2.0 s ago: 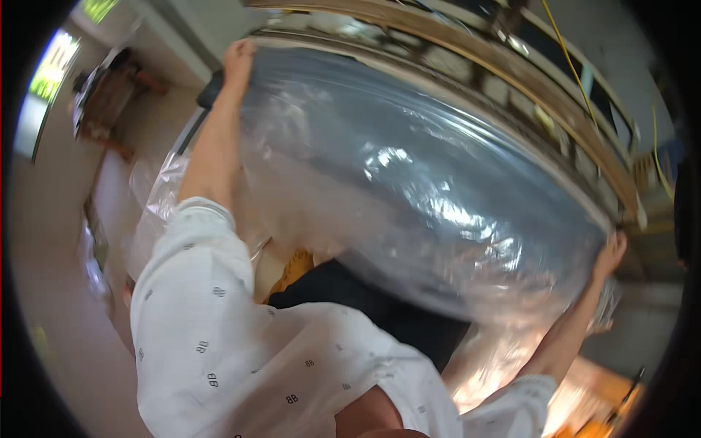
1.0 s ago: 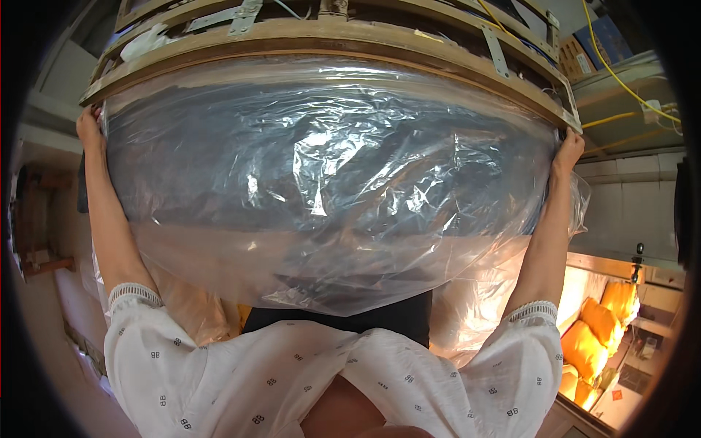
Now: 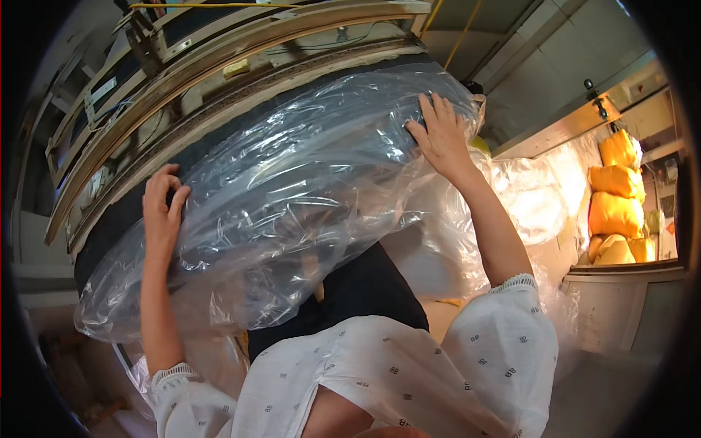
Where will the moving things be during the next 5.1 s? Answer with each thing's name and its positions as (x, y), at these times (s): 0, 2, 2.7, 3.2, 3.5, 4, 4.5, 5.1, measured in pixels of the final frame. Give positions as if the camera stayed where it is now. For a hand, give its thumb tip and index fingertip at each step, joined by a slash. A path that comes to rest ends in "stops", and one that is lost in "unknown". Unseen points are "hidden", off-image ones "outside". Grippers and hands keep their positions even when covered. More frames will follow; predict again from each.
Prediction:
clear plastic bag: (290, 197) (240, 208) (237, 203) (245, 217) (260, 216) (263, 259) (217, 281) (274, 324)
left hand: (177, 188)/(169, 184) (88, 212)/(89, 214) (85, 216)/(86, 222) (90, 252)/(89, 249) (174, 232)/(161, 212) (338, 285)/(336, 278) (89, 292)/(81, 278) (353, 219)/(355, 198)
right hand: (413, 123)/(424, 97) (366, 44)/(371, 42) (384, 34)/(396, 40) (357, 83)/(365, 82) (378, 79)/(383, 81) (380, 89)/(385, 87) (366, 156)/(355, 151) (377, 208)/(365, 185)

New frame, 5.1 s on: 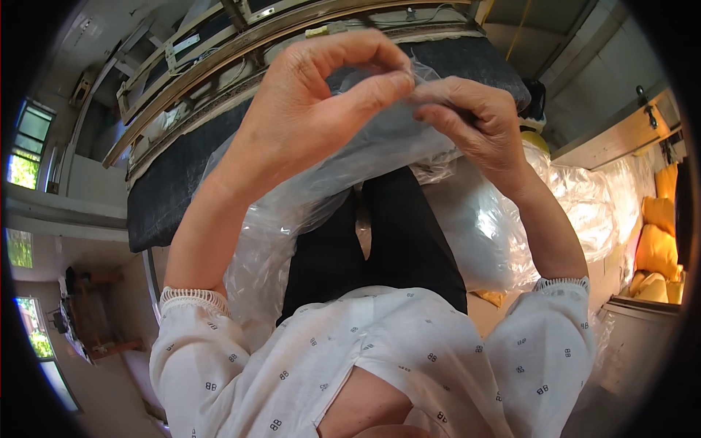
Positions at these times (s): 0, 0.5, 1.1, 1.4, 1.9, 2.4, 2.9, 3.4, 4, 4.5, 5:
clear plastic bag: (323, 175) (279, 148) (340, 138) (331, 161) (350, 136) (382, 119) (384, 113) (363, 113) (363, 113) (363, 113) (302, 152)
long clear plastic sheet: hidden hidden hidden hidden hidden (494, 209) (506, 228) (551, 226) (502, 197) (302, 227) (298, 255)
right hand: (426, 115)/(416, 95) (488, 201)/(489, 198) (489, 46)/(498, 45) (473, 52)/(485, 43) (539, 94)/(538, 98) (492, 195)/(498, 206) (535, 233)/(533, 228) (529, 245)/(530, 238) (578, 213)/(582, 192) (263, 290)/(236, 261) (289, 139)/(280, 120)

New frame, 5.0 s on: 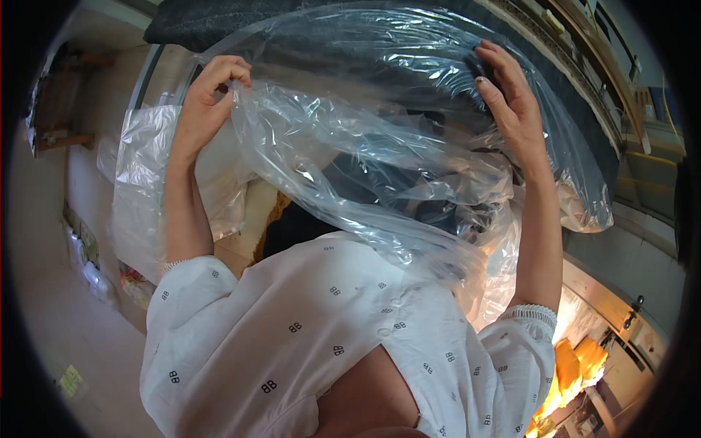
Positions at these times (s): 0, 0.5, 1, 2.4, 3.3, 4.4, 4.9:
clear plastic bag: (416, 66) (415, 78) (417, 56) (426, 75) (413, 59) (491, 107) (453, 93)
long clear plastic sheet: (372, 181) (397, 204) (390, 184) (351, 155) (358, 102) (483, 250) (400, 207)
left hand: (240, 95)/(242, 86) (349, 130)/(356, 108) (315, 89)/(318, 86) outside outside outside outside
right hand: (485, 82)/(487, 54) (479, 89)/(485, 54) (484, 85)/(488, 48) (597, 159)/(604, 146) outside (631, 320)/(645, 302) (580, 267)/(593, 241)

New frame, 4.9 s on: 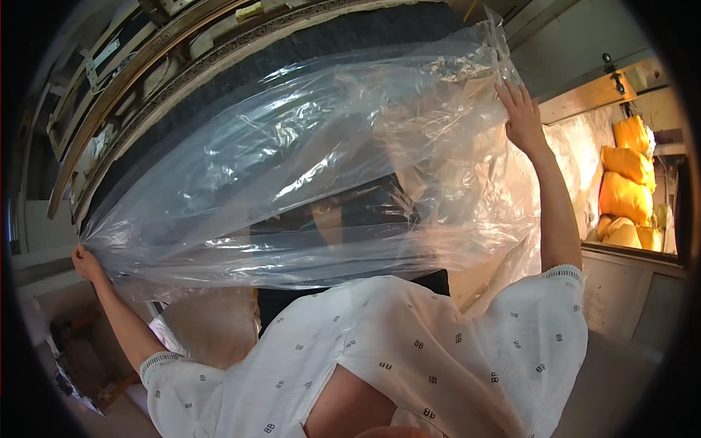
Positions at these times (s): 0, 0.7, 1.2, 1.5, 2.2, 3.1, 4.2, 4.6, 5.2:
clear plastic bag: (285, 131) (280, 135) (283, 128) (265, 142) (256, 135) (218, 128) (206, 168) (282, 147) (284, 142)
long clear plastic sheet: (361, 230) (349, 237) (342, 231) (337, 230) (345, 228) (276, 213) (273, 242) (350, 242) (343, 235)
left hand: (78, 243)/(77, 245) (76, 244)/(75, 248) (74, 246)/(73, 250) (67, 262)/(67, 263) (70, 293)/(70, 288) (82, 192)/(83, 198) (79, 262)/(82, 263) (159, 173)/(153, 164) (139, 196)/(139, 199)
right hand: (518, 114)/(500, 83) (457, 80)/(459, 76) (439, 128)/(438, 127) (416, 59)/(424, 68) outside outside (431, 40)/(432, 21) (417, 66)/(418, 39) (393, 34)/(400, 17)

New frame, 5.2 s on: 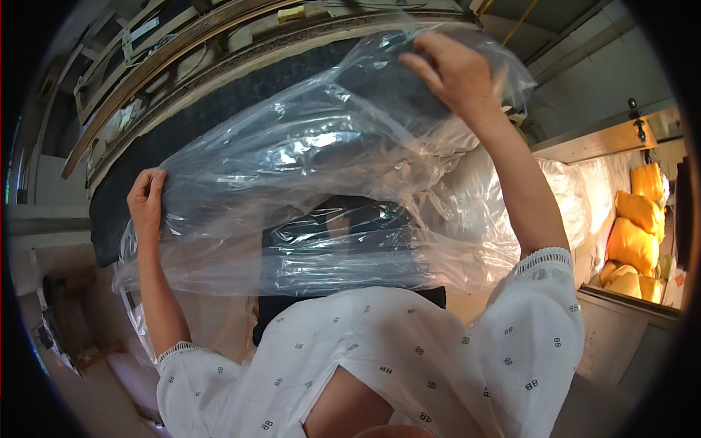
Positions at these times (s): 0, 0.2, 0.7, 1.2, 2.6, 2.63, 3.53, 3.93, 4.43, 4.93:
clear plastic bag: (307, 148) (297, 143) (268, 158) (341, 101) (307, 146) (306, 147) (283, 128) (277, 126) (275, 131) (283, 159)
long clear plastic sheet: (350, 246) (331, 247) (304, 253) (350, 241) (357, 233) (358, 234) (341, 228) (336, 222) (334, 232) (343, 241)
left hand: (158, 175)/(157, 178) (120, 204)/(119, 206) (166, 146)/(159, 149) (155, 133)/(151, 133) (123, 254)/(115, 249) (127, 263)/(120, 258) (120, 134)/(123, 136) (128, 132)/(124, 149) (128, 143)/(124, 151) (205, 106)/(200, 91)
right hand: (426, 56)/(435, 40) (409, 101)/(410, 65) (313, 95)/(334, 96) (318, 159)/(333, 163) (412, 57)/(408, 37) (412, 52)/(408, 35) (434, 13)/(437, 13) (437, 13)/(454, 14) (436, 10)/(445, 21) (450, 52)/(456, 39)

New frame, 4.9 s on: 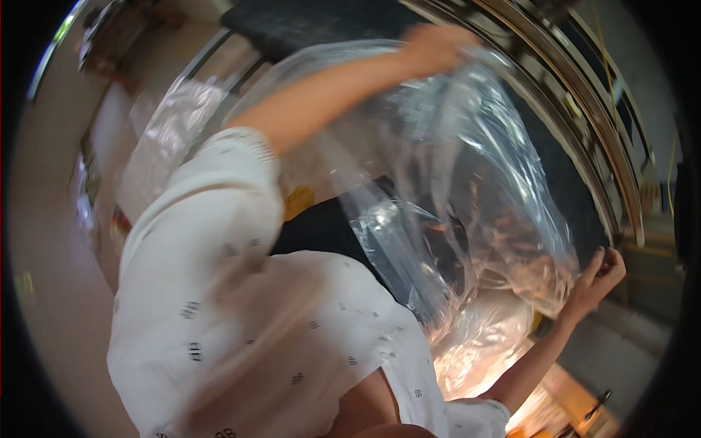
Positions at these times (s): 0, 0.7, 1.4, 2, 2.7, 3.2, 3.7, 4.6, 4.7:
clear plastic bag: (460, 164) (410, 135) (417, 155) (505, 226) (537, 263) (534, 276) (358, 166) (479, 192) (459, 180)
long clear plastic sheet: (422, 257) (462, 251) (484, 277) (500, 359) (502, 377) (428, 302) (383, 271) (469, 335) (475, 325)
left hand: (462, 63)/(471, 51) (256, 160)/(236, 135) (264, 162)/(267, 140) (419, 350)/(444, 340) (513, 293)/(529, 301) (349, 155)/(373, 103) unknown
right hand: (598, 250)/(607, 248) (532, 200)/(542, 175) (603, 219)/(601, 203) (490, 307)/(498, 295) (529, 321)/(551, 312) (490, 314)/(509, 321) (423, 391)/(430, 390) (591, 281)/(595, 277) (591, 272)/(594, 269)

